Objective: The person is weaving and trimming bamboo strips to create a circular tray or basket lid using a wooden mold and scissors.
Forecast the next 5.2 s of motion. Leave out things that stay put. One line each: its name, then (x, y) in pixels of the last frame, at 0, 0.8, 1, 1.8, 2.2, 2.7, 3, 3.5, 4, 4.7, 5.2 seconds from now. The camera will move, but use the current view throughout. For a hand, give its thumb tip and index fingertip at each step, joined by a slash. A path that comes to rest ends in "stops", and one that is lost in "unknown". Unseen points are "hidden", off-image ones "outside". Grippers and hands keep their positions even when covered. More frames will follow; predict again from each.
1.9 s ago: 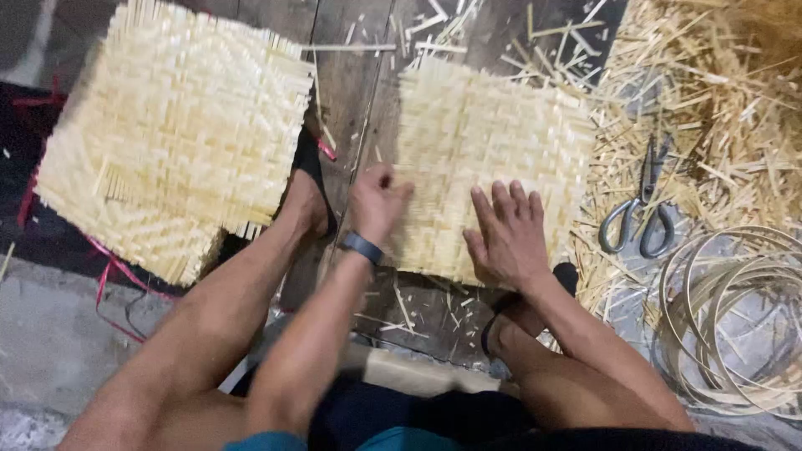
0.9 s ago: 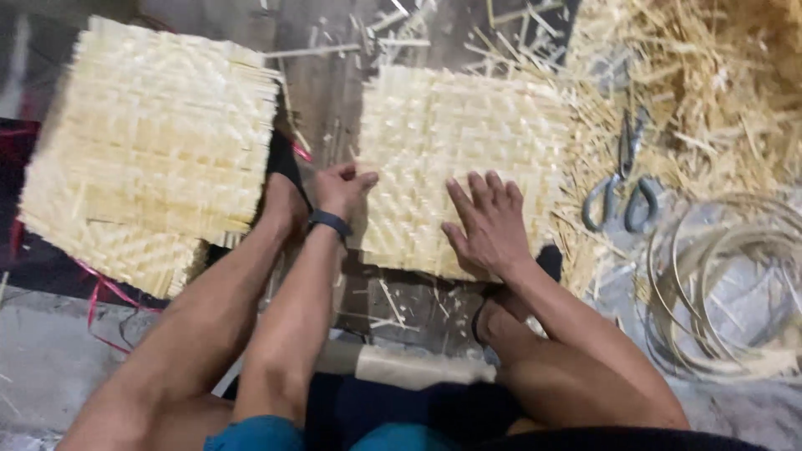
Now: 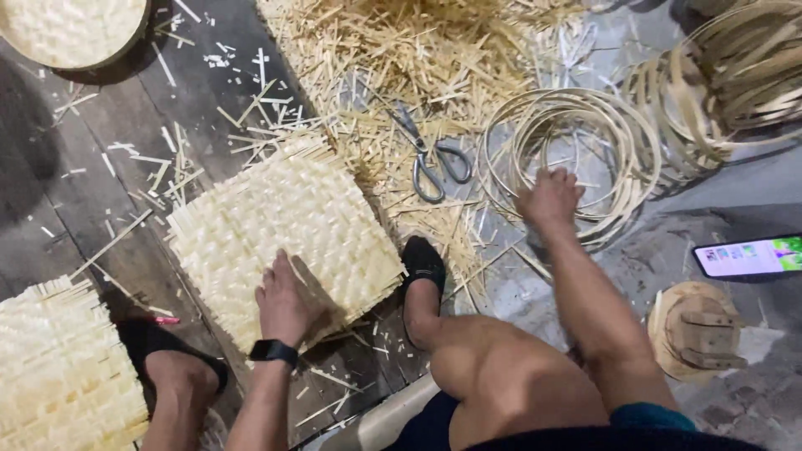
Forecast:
woven bamboo mat: (286, 244) (286, 238) (286, 238) (286, 238) (286, 238) (286, 238) (286, 238) (286, 238) (286, 238) (278, 230) (271, 253)
thin bamboo hoop: hidden (225, 178) (163, 262) (246, 278) (244, 259) (258, 242) (280, 240) (288, 241) (290, 238) (285, 242) (277, 254)
left hand: (338, 313)/(278, 249) outside outside/(13, 295) (59, 295)/(89, 319) (77, 303)/(127, 301) (151, 300)/(163, 293) (215, 288)/(193, 277) (229, 291)/(219, 290) (225, 291)/(219, 288) (220, 200)/(200, 179) (229, 195)/(229, 184)
right hand: (522, 189)/(539, 174) (418, 280)/(401, 280) (365, 320)/(320, 333) (339, 169)/(339, 216) (325, 171)/(315, 190) (321, 196)/(327, 181) (337, 209)/(328, 188) (338, 207)/(342, 199) (345, 204)/(349, 198) (292, 344)/(264, 301) (227, 203)/(205, 182)

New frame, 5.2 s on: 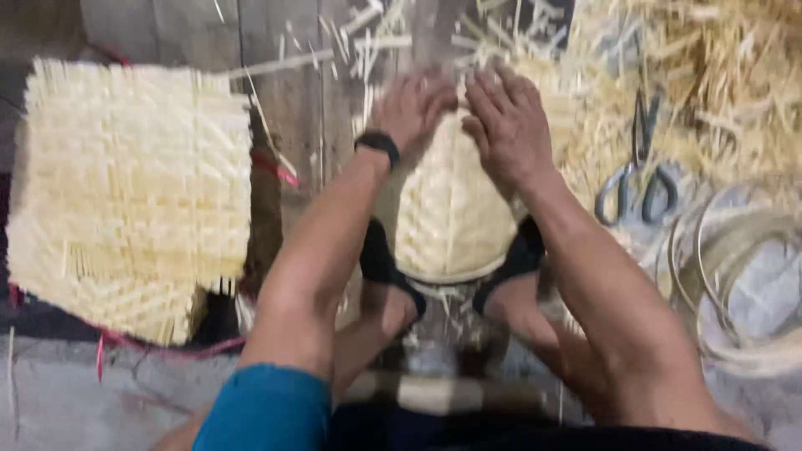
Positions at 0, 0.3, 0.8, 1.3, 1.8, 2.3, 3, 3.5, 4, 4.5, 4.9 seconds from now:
woven bamboo mat: (454, 188) (460, 180) (450, 178) (447, 171) (450, 172) (455, 168) (538, 135) (495, 258) (510, 265) (489, 286) (453, 292)
thin bamboo hoop: (454, 190) (460, 183) (450, 181) (446, 172) (450, 175) (454, 171) (471, 190) (455, 180) (458, 194) (460, 204) (454, 199)
round wooden mold: hidden hidden hidden hidden hidden hidden (475, 194) (459, 181) (463, 196) (465, 207) (460, 201)
large metal scissors: (638, 165) (638, 165) (638, 165) (638, 165) (638, 165) (638, 165) (633, 160) (605, 234) (568, 207) (567, 188) (582, 185)
left hand: (447, 100)/(448, 86) (454, 73)/(447, 76) (448, 82)/(437, 82) (389, 83)/(379, 111) (322, 169)/(327, 184) (362, 155)/(384, 147) (456, 155)/(401, 137) (506, 204)/(502, 154) (506, 224)/(503, 168) (488, 238)/(510, 185) (468, 246)/(507, 198)
right hand: (465, 118)/(467, 83) (486, 91)/(485, 93) (512, 92)/(518, 99) (527, 86)/(516, 126) (728, 205)/(747, 202) (556, 169)/(541, 184) (610, 195)/(639, 185) (579, 246)/(603, 248) (565, 225)/(583, 225) (562, 197)/(586, 192) (573, 204)/(607, 200)

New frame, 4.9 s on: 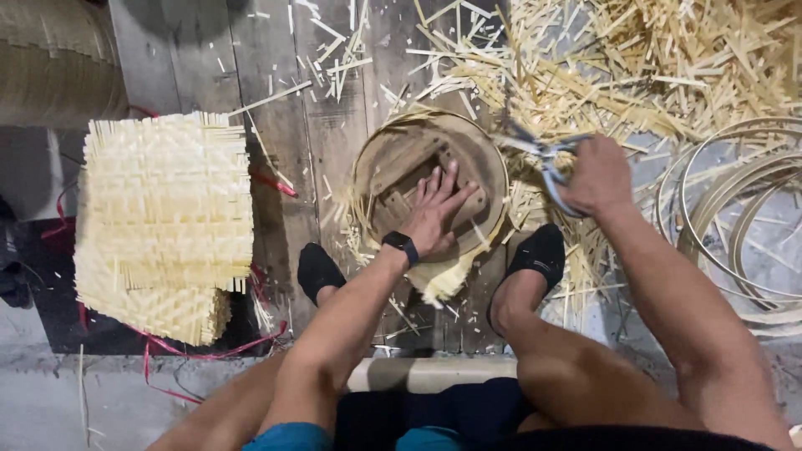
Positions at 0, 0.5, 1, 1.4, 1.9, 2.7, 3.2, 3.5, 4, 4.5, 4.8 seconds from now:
woven bamboo mat: (441, 278) (382, 263) (364, 245) (349, 221) (345, 199) (342, 150) (338, 199) (367, 128) (389, 116) (427, 109) (449, 105)
large metal scissors: (546, 153) (514, 145) (517, 146) (513, 144) (511, 149) (525, 141) (533, 187) (521, 159) (506, 142) (512, 151) (508, 138)
left hand: (449, 232)/(471, 178) (478, 217)/(442, 175) (467, 248)/(455, 195) (441, 238)/(456, 205) (489, 200)/(427, 161) (471, 217)/(446, 162) (476, 188)/(421, 154) (457, 224)/(454, 165) (448, 243)/(464, 187) (482, 205)/(429, 171) (478, 225)/(443, 173)
right hand: (545, 174)/(582, 165) (516, 165)/(552, 140) (526, 162)/(551, 145) (529, 163)/(561, 155) (516, 173)/(547, 147) (530, 163)/(556, 138) (535, 198)/(555, 195) (525, 179)/(558, 156) (530, 159)/(552, 142) (525, 170)/(553, 162) (519, 146)/(540, 135)

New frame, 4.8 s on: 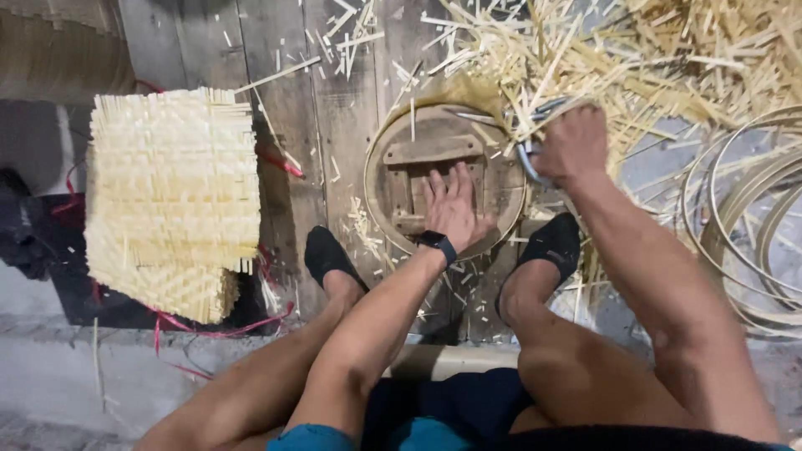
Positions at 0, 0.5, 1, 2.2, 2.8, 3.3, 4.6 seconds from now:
woven bamboo mat: (464, 95) (513, 132) hidden hidden hidden hidden (443, 151)
thin bamboo hoop: (445, 182) (445, 190) (449, 194) (448, 196) (454, 200) (451, 197) (450, 161)
round wooden mold: (445, 182) (445, 190) (449, 194) (450, 199) (457, 202) (452, 198) (496, 191)
large metal scissors: (524, 130) (544, 144) (550, 143) (638, 117) (658, 124) stops
left hand: (489, 221)/(455, 166) (467, 240)/(465, 180) (438, 250)/(474, 203) (453, 135)/(453, 126) (477, 122)/(467, 117) (394, 159)/(384, 158) (399, 221)/(391, 196)
right hand: (535, 139)/(558, 129) (557, 155)/(579, 146) (575, 156)/(595, 150) (619, 120)/(625, 102) (527, 190)/(534, 190) (521, 213)/(528, 212) (539, 196)/(512, 167)

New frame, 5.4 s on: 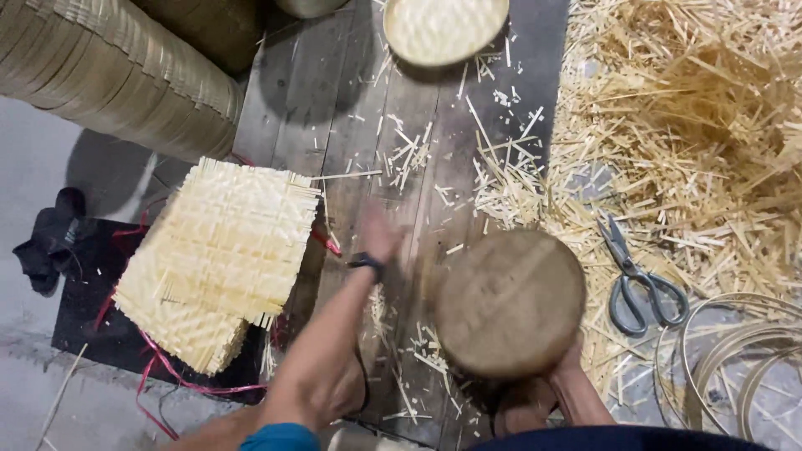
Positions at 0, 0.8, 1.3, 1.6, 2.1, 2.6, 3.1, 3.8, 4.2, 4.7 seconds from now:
woven bamboo mat: (236, 238) (461, 248) (474, 244) (466, 241) (469, 224) (472, 228) stops
thin bamboo hoop: hidden hidden hidden hidden hidden hidden outside (522, 222) (495, 257) (507, 308)
round wooden mold: (510, 303) hidden hidden hidden (435, 230) hidden hidden hidden hidden hidden
left hand: (411, 225)/(374, 193) (424, 334)/(443, 312) (399, 241)/(386, 243) (398, 242)/(388, 236) (441, 289)/(446, 277) (410, 233)/(396, 230) (397, 214)/(355, 192) (404, 193)/(417, 209) (391, 212)/(399, 229) (435, 225)/(416, 248)
right hand: (573, 316)/(546, 301) (578, 285)/(542, 278) (536, 274)/(544, 271) (458, 284)/(467, 249) (456, 284)/(464, 260) (525, 276)/(543, 250) (769, 404)/(765, 402) (675, 191)/(638, 217) (613, 205)/(593, 232) (574, 227)/(608, 260)

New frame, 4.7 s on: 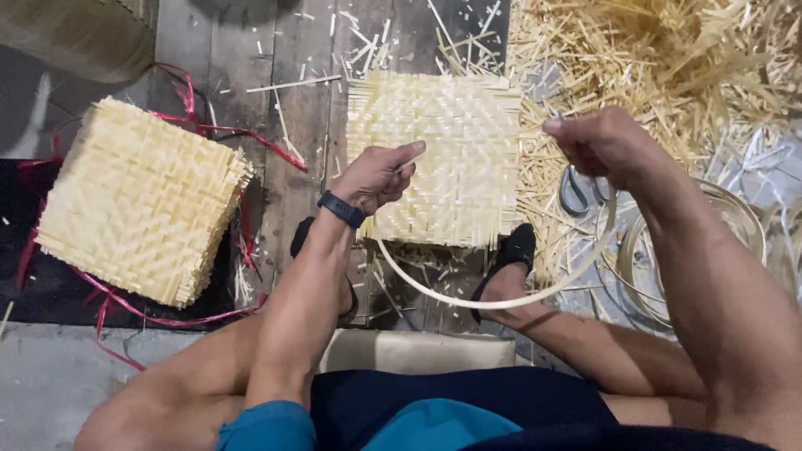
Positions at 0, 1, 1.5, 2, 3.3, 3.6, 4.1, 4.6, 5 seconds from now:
thin bamboo hoop: (494, 213) (472, 148) (468, 164) (498, 114) (439, 163) (439, 164) (446, 162) (444, 175) (442, 185)
left hand: (418, 146)/(401, 171) (369, 119)/(380, 133) (374, 112)/(379, 137) (375, 151)/(387, 181) (366, 156)/(359, 144) (368, 167)/(367, 144) (373, 169)/(363, 167) (374, 174)/(366, 172) (377, 172)/(366, 163)
right hand: (549, 127)/(579, 153) (591, 134)/(570, 125) (583, 126)/(572, 152) (597, 163)/(581, 176) (509, 157)/(515, 145) (510, 167)/(514, 152) (517, 158)/(520, 154) (511, 173)/(516, 174) (504, 185)/(515, 170)

